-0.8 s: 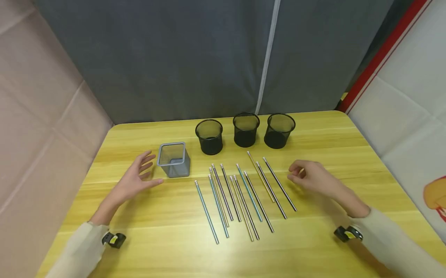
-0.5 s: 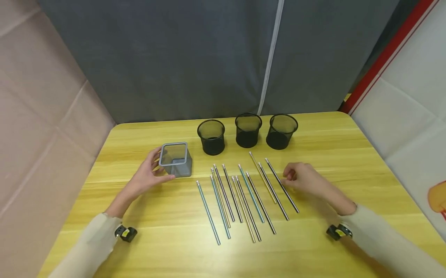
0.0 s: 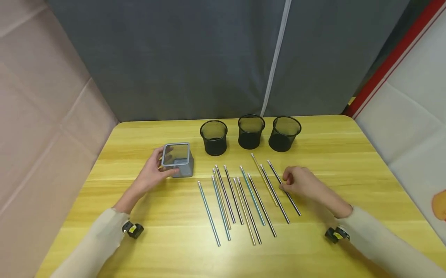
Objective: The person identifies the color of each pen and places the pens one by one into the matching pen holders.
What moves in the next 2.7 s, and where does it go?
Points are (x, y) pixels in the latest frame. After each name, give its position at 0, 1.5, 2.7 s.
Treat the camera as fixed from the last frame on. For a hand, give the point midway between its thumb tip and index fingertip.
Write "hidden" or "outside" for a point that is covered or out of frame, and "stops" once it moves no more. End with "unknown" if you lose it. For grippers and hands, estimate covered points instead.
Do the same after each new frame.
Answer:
dark blue pencil: (284, 188) (289, 172) (302, 133)
right hand: (283, 186) (290, 171) (303, 135)

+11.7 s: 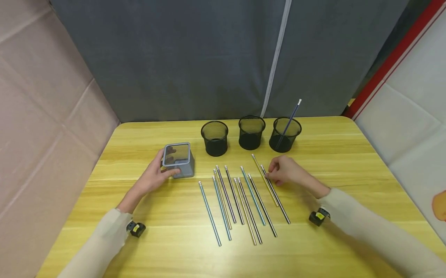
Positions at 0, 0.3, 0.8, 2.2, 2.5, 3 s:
dark blue pencil: (275, 194) (277, 194) (280, 193) (294, 178) (295, 175) (300, 158)
right hand: (269, 176) (270, 176) (271, 176) (287, 160) (291, 156) (302, 140)

